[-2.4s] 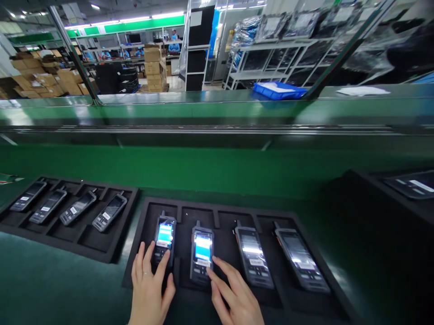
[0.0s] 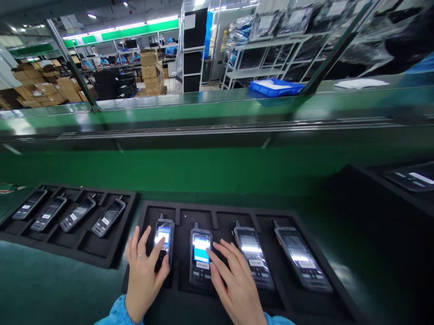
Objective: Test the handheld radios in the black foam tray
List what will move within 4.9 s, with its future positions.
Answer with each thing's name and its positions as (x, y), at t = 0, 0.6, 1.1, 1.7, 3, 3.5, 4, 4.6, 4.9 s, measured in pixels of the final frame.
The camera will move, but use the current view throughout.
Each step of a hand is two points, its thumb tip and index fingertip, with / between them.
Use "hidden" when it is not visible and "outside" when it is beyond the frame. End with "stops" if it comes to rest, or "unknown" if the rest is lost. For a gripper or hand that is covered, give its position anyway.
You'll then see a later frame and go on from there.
left hand: (159, 251)/(164, 239) (167, 253)/(172, 241) (253, 291)/(266, 275) (261, 297)/(267, 279) (263, 296)/(268, 279) (265, 299)/(268, 279) (251, 258)/(250, 235) (255, 262)/(258, 247) (255, 262)/(255, 243)
right hand: (214, 263)/(206, 249) (324, 279)/(323, 255) (343, 305)/(328, 281) (336, 303)/(323, 278) (334, 305)/(321, 283) (334, 304)/(318, 282) (330, 267)/(320, 248) (336, 270)/(321, 250) (334, 270)/(318, 253)

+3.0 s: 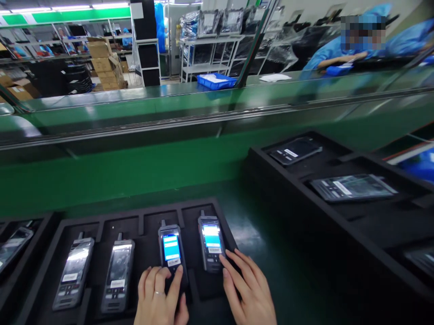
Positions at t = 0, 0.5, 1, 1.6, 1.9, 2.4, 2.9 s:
left hand: (175, 287)/(181, 268) (177, 289)/(181, 268) (161, 254)/(160, 231) (170, 255)/(174, 239) (170, 255)/(170, 237) (169, 264)/(176, 256) (171, 266)/(178, 259)
right hand: (227, 274)/(220, 257) (227, 273)/(219, 257) (224, 242)/(220, 226) (227, 243)/(220, 228) (226, 244)/(219, 231) (225, 248)/(216, 240) (224, 249)/(216, 238)

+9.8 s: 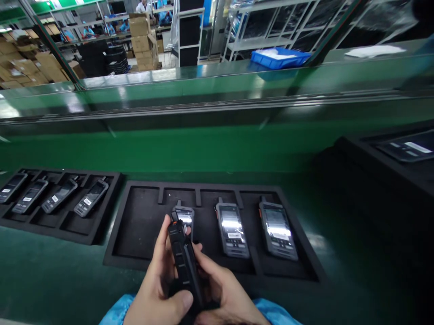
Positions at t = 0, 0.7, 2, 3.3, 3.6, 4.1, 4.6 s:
black handheld radio: (185, 265) (142, 222) stops
black handheld radio: (185, 222) (185, 222) (182, 242) (188, 253) (187, 253) (194, 256) hidden
left hand: (190, 288)/(162, 219) (165, 221)/(156, 201) (185, 244)/(163, 216) (196, 265)/(164, 214) (195, 264)/(164, 216) (199, 273)/(176, 220) unknown
right hand: outside/(180, 237) (209, 238)/(205, 218) (200, 277)/(200, 259) (191, 294)/(194, 239) (190, 301)/(192, 241) (196, 305)/(188, 234) unknown

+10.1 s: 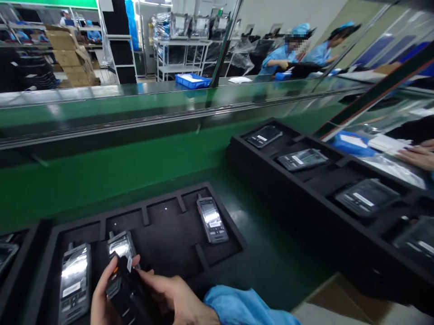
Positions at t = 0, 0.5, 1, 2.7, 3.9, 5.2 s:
black handheld radio: hidden (138, 299) (143, 281) (176, 241) stops
black handheld radio: (212, 219) (212, 219) (212, 219) (119, 288) (119, 278) (119, 303)

